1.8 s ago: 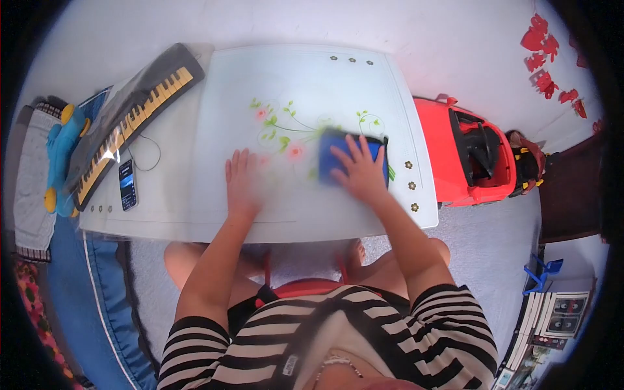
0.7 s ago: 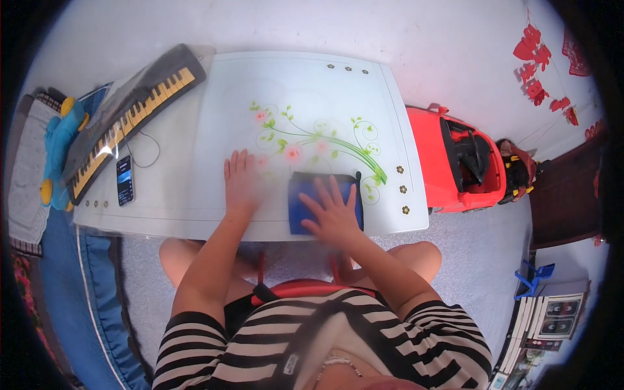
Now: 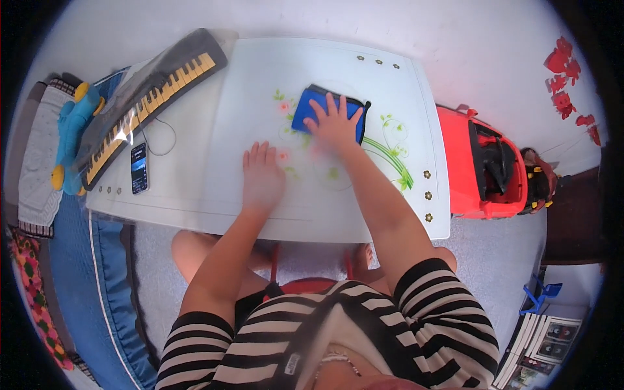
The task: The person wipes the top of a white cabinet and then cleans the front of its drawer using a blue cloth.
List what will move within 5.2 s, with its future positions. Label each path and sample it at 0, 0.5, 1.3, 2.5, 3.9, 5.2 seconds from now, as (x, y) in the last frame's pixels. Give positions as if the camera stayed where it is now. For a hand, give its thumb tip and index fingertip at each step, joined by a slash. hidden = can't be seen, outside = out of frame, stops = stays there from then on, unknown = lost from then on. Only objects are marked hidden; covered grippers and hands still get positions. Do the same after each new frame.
blue cloth with black edging: (330, 115) (311, 180) (260, 87) (264, 154) (273, 185) (269, 159)
left hand: (275, 167)/(270, 148) (271, 162)/(273, 144) (271, 88)/(267, 73) (274, 160)/(272, 137) (288, 194)/(288, 169) unknown
right hand: (306, 121)/(314, 102) (328, 172)/(335, 148) (370, 178)/(379, 157) unknown

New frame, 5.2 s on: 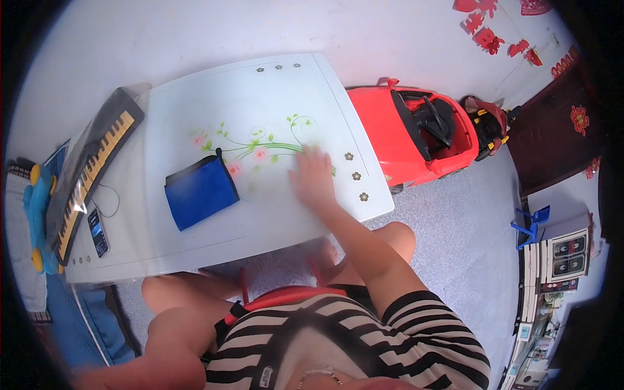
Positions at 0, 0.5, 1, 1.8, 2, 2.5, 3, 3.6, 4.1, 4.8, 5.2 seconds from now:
blue cloth with black edging: (201, 191) (198, 189) (235, 156) (275, 151) (295, 116) (288, 178) (332, 164) (338, 190) (348, 137) (314, 92) (296, 154)
right hand: (291, 173)/(301, 153) (291, 174)/(300, 154) (295, 173)/(302, 153) (258, 167)/(255, 147) (276, 127)/(278, 110) (273, 200)/(267, 177) (315, 180)/(314, 158) (319, 205)/(321, 181) (328, 143)/(336, 125) (296, 96)/(302, 82) (278, 171)/(278, 147)

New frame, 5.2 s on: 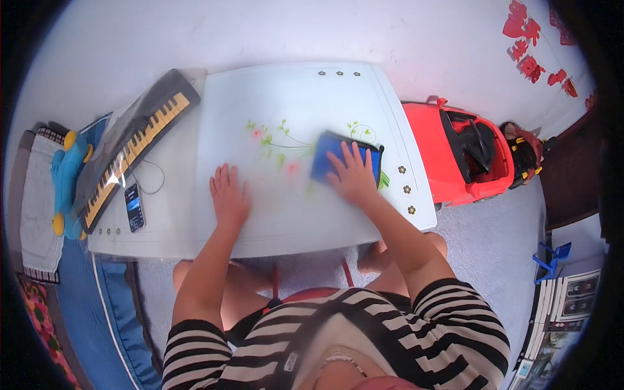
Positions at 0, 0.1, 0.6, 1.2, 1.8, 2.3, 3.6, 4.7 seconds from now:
blue cloth with black edging: (347, 161) (343, 186) (332, 145) (324, 141) (354, 169) (345, 120) (357, 132) (370, 129)
right hand: (330, 175)/(333, 152) (328, 204)/(328, 178) (310, 158)/(314, 135) (304, 153)/(307, 132) (334, 187)/(335, 162) (323, 125)/(330, 108) (335, 137)/(342, 120) (349, 133)/(356, 116)

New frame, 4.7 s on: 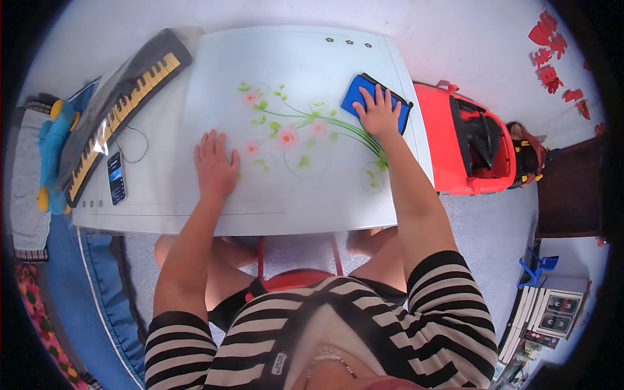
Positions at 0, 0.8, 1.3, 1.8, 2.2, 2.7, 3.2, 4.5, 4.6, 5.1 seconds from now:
blue cloth with black edging: (376, 104) (304, 148) (303, 74) (295, 116) (288, 158) (278, 104) (305, 167) (354, 135) (351, 159) (370, 168)
left hand: (232, 153)/(220, 134) (235, 152)/(222, 134) (237, 154)/(224, 136) (236, 149)/(222, 132) (284, 160)/(279, 140) (277, 100)/(279, 83) (303, 174)/(301, 150) (260, 156)/(251, 136) stops
right hand: (353, 106)/(362, 89) (278, 166)/(281, 137) (277, 81)/(285, 63) unknown

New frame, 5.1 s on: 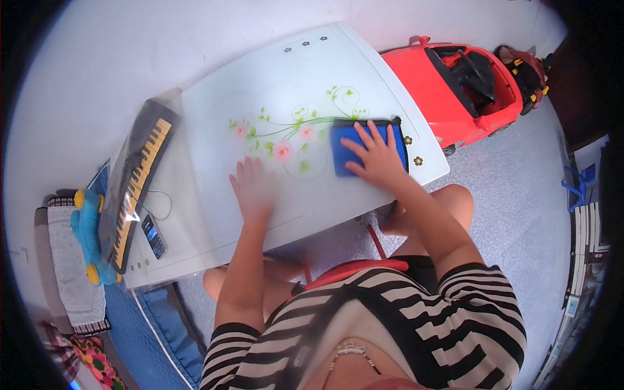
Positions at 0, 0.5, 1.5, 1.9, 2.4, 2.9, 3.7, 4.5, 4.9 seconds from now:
blue cloth with black edging: (369, 148) (356, 75) (387, 133) (380, 81) (351, 170) (328, 148) (325, 167) (320, 89) (312, 145)
right hand: (347, 165)/(345, 141) (333, 82)/(338, 66) (365, 147)/(365, 123) (357, 84)/(364, 69) (331, 191)/(326, 165) (311, 171)/(302, 147) (309, 190)/(301, 166) (299, 100)/(302, 82) (295, 166)/(288, 143)

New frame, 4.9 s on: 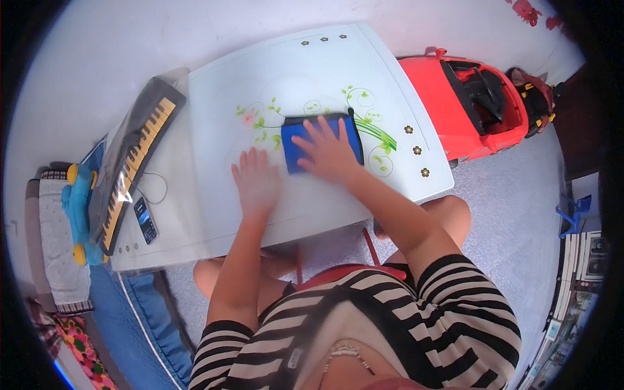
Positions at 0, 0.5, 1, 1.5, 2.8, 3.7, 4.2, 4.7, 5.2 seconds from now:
blue cloth with black edging: (322, 142) (364, 157) (336, 98) (369, 189) (389, 180) (336, 193) (314, 135) (307, 139) (320, 187)
left hand: (273, 168)/(262, 151) (273, 168)/(261, 151) (271, 167)/(261, 151) (268, 166)/(259, 151) (265, 163)/(257, 151) (268, 163)/(258, 151) (266, 167)/(258, 153) (264, 165)/(259, 151) (311, 179)/(303, 155)
right hand: (302, 162)/(297, 137) (343, 175)/(339, 150) (313, 108)/(316, 90) (349, 208)/(343, 183) (369, 196)/(367, 171) (317, 215)/(309, 189) (293, 155)/(288, 133) (285, 158)/(282, 134) (332, 164)/(327, 147)

